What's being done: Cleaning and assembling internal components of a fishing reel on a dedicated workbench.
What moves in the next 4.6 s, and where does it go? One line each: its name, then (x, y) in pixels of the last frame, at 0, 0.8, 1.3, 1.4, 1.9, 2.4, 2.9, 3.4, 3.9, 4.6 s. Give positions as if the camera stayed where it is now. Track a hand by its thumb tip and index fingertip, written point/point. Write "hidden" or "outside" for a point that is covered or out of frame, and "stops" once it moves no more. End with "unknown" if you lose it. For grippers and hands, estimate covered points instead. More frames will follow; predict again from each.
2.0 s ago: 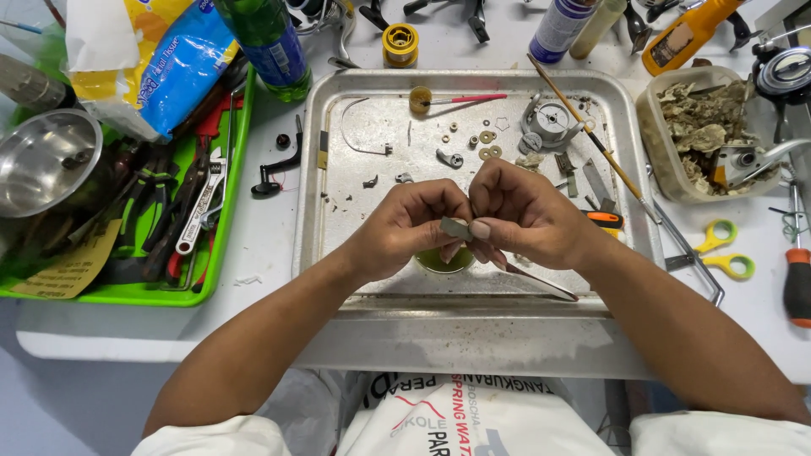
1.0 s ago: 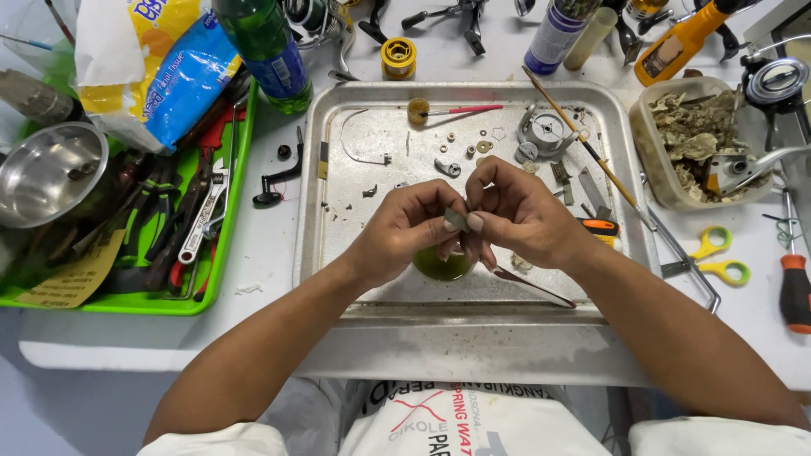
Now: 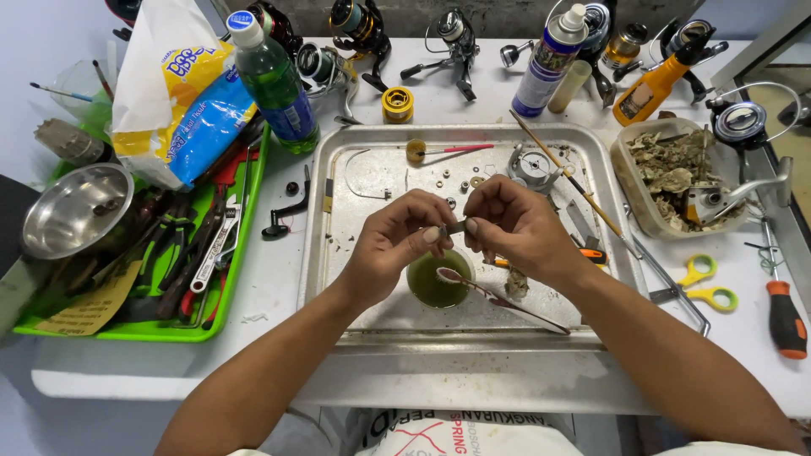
small grey sandpaper strip: (456, 228) (461, 222) (464, 218) (462, 223) (448, 248) (449, 254) stops
left hand: (437, 228)/(443, 229) (446, 243)/(449, 246) (440, 233)/(447, 237) (448, 239)/(453, 245) (454, 250)/(459, 254) (465, 256)/(470, 263) (461, 253)/(467, 257) stops
right hand: (470, 227)/(465, 213) (460, 244)/(453, 244) (472, 221)/(468, 225) (457, 241)/(457, 242) (454, 248)/(455, 247) (456, 255)/(457, 252) (455, 251)/(458, 250) (456, 253)/(456, 255) (458, 257)/(460, 261) (460, 258)/(464, 264)

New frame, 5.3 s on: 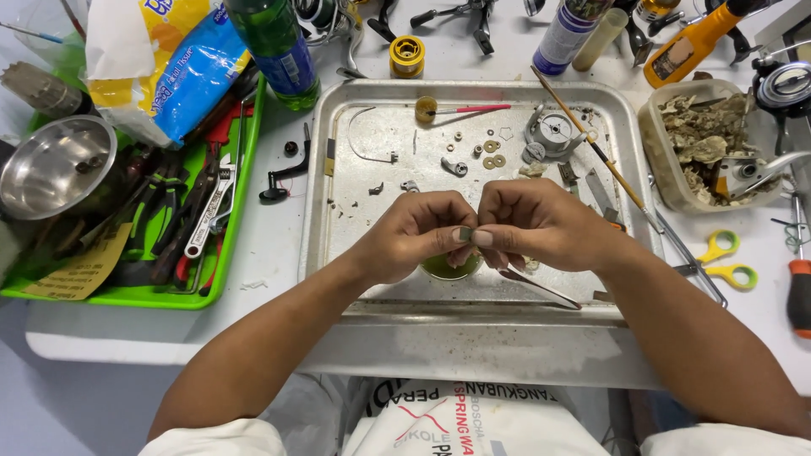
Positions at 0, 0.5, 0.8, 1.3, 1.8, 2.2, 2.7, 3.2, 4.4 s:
right hand: (479, 237)/(483, 243) (479, 239)/(482, 245) (483, 236)/(488, 243) (471, 243)/(479, 247) stops

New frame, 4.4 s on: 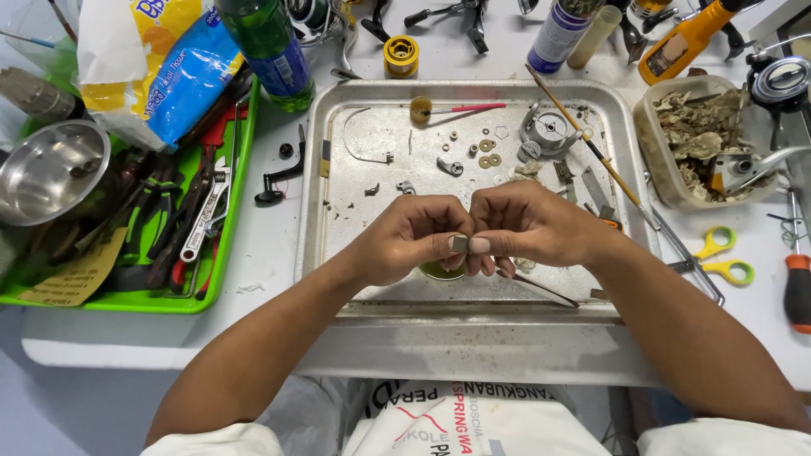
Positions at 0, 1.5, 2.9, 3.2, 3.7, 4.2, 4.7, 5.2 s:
small grey sandpaper strip: (461, 243) (462, 245) (459, 247) (457, 250) (459, 248) (459, 226) (476, 197) (476, 218)
left hand: (471, 244)/(475, 253) (473, 246)/(480, 252) (474, 244)/(481, 252) (476, 248)/(480, 258) (474, 246)/(479, 255) (471, 226)/(478, 231) (453, 213)/(464, 217) (439, 218)/(447, 225)
right hand: (469, 247)/(477, 251) (469, 245)/(479, 251) (472, 247)/(479, 250) (472, 252)/(480, 254) (473, 249)/(480, 254) (471, 229)/(470, 231) (491, 199)/(492, 200) (493, 223)/(490, 222)

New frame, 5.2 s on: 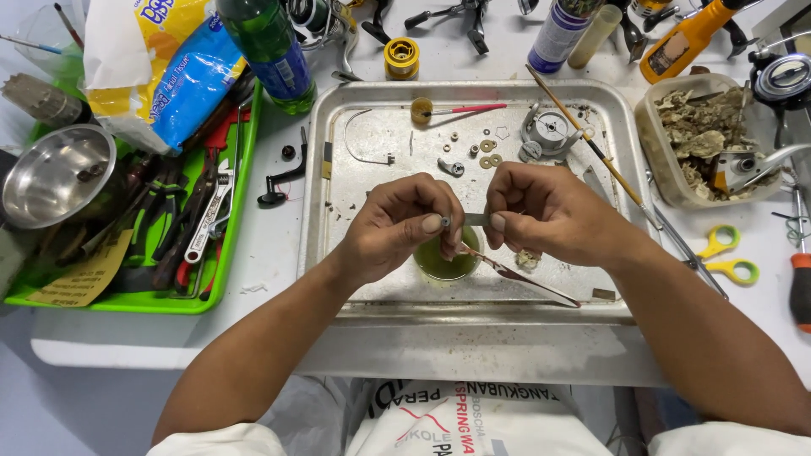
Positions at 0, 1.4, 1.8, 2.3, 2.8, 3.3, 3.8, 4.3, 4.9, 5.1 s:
left hand: (438, 219)/(447, 226) (465, 232)/(471, 234) (462, 235)/(472, 239) (460, 243)/(467, 252) (449, 260)/(452, 270) (458, 230)/(475, 238) (458, 220)/(467, 225) (470, 264)/(472, 275) (472, 269)/(471, 277) (468, 243)/(479, 253)
right hand: (493, 224)/(490, 223) (470, 237)/(476, 244) (467, 236)/(479, 239) (464, 244)/(484, 233) (459, 259)/(484, 239) (462, 234)/(453, 226) (486, 220)/(484, 227) (472, 261)/(490, 257) (472, 264)/(486, 257) (473, 243)/(484, 243)

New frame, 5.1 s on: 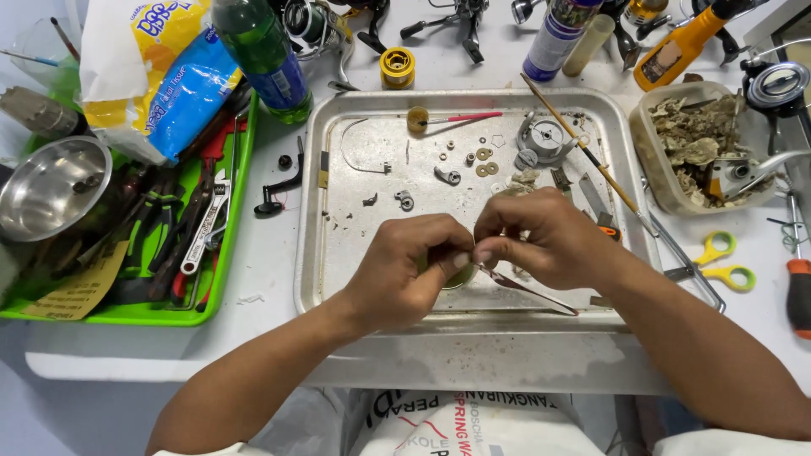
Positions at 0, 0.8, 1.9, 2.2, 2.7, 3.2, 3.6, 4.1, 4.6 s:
small grey sandpaper strip: hidden (460, 237) (486, 233) (472, 251) (482, 218) (468, 215) (468, 217) (469, 214) hidden
left hand: (466, 250)/(477, 260) (454, 219)/(458, 228) (464, 242)/(468, 247) (476, 253)/(487, 256) (466, 238)/(468, 237) (462, 231)/(466, 232) (463, 233)/(469, 235) (466, 235)/(474, 236) (430, 237)/(423, 237)
right hand: (470, 250)/(482, 250) (460, 214)/(464, 232) (496, 244)/(500, 251) (474, 251)/(473, 259) (490, 229)/(489, 233) (469, 226)/(474, 240) (473, 227)/(474, 236) (471, 225)/(471, 240) (530, 248)/(544, 243)

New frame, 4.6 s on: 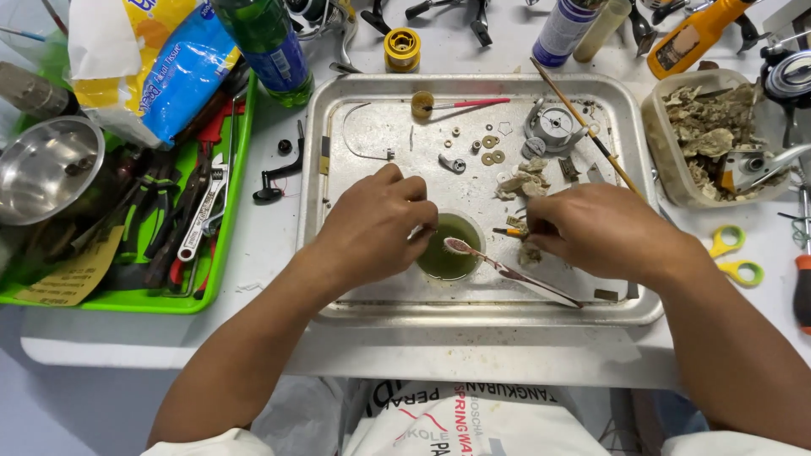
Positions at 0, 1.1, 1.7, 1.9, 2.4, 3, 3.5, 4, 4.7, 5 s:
left hand: (433, 229)/(426, 228) (434, 235)/(423, 234) (445, 242)/(438, 236) (444, 238)/(439, 234) (443, 237)/(434, 233) (439, 237)/(434, 233) (443, 239)/(439, 235) (443, 240)/(439, 234) (440, 237)/(435, 235) (437, 225)/(431, 225)
right hand: (535, 241)/(549, 237) (532, 272)/(540, 270) (511, 278)/(544, 287) (515, 269)/(545, 278) (509, 274)/(542, 287) (520, 276)/(540, 281) (516, 271)/(549, 284) (508, 276)/(551, 294) (516, 271)/(547, 279) (534, 281)/(530, 264)

